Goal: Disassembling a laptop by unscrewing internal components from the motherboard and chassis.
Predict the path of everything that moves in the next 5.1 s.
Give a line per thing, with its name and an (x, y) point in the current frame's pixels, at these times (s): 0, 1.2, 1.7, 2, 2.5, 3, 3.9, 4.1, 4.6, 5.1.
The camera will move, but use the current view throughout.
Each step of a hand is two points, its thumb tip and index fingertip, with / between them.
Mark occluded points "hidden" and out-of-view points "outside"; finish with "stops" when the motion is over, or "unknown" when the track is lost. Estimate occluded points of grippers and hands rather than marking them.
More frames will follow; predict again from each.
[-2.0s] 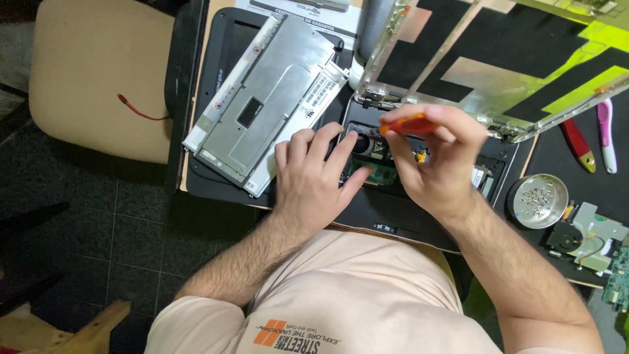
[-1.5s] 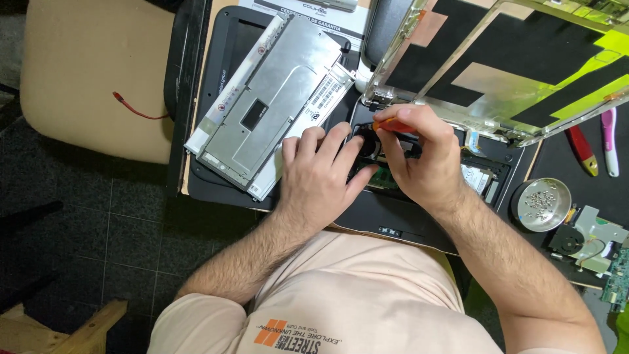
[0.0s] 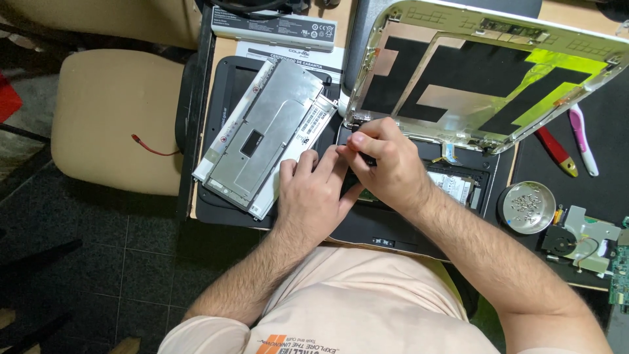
orange-handled screwdriver: (354, 144) (351, 146) (358, 139) (394, 168) (492, 253) (478, 260) (559, 224) (560, 182) (550, 169) (548, 195)
partly disassembled open laptop: (429, 148) (429, 148) (429, 148) (429, 148) (424, 148) (372, 147) (409, 149) stops
left hand: (363, 181)/(345, 156) (365, 187)/(347, 155) (364, 189)/(351, 154) (354, 181)/(351, 160) (347, 105)/(355, 87) (263, 114)/(261, 141) (347, 99)/(352, 94) (371, 155)/(331, 104) (382, 233)/(357, 175) (376, 236)/(338, 172)
right hand: (348, 145)/(354, 133) (351, 145)/(351, 138) (354, 140)/(361, 130) (385, 179)/(397, 147) (454, 257)/(493, 251) (434, 261)/(479, 247) (544, 221)/(541, 218) (537, 173)/(543, 172) (538, 163)/(561, 160) (552, 187)/(558, 182)

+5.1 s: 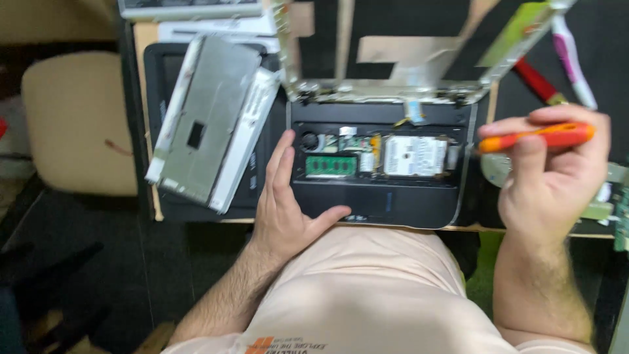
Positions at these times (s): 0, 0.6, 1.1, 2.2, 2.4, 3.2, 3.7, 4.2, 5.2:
orange-handled screwdriver: (531, 139) (372, 156) (370, 177) (326, 165) (305, 165) (300, 171) (295, 174) (299, 171) (302, 170)
left hand: (349, 209)/(289, 149) (332, 184)/(329, 180) (334, 180)/(332, 183) (296, 189)/(279, 184) (300, 192)/(285, 186) (293, 194)/(283, 185) stops
right hand: (533, 129)/(544, 121) (372, 152)/(376, 141) (355, 184)/(392, 152) (317, 174)/(326, 144) (304, 170)/(305, 147) (301, 174)/(297, 159) (297, 176)/(289, 168) (302, 173)/(297, 160) (306, 174)/(305, 166)

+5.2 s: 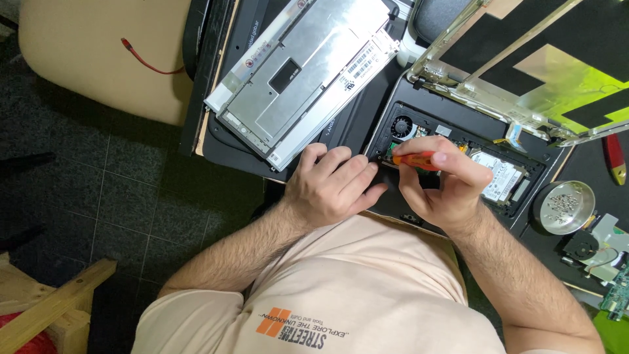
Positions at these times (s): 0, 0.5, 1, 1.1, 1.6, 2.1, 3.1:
orange-handled screwdriver: (413, 159) (412, 158) (413, 158) (413, 159) (396, 162) (399, 159) (404, 160)
right hand: (401, 163)/(437, 158) (403, 160)/(435, 156) (404, 161)/(437, 159) (403, 161)/(436, 159) (384, 166)/(400, 157) (389, 160)/(410, 152) (387, 159)/(412, 154)

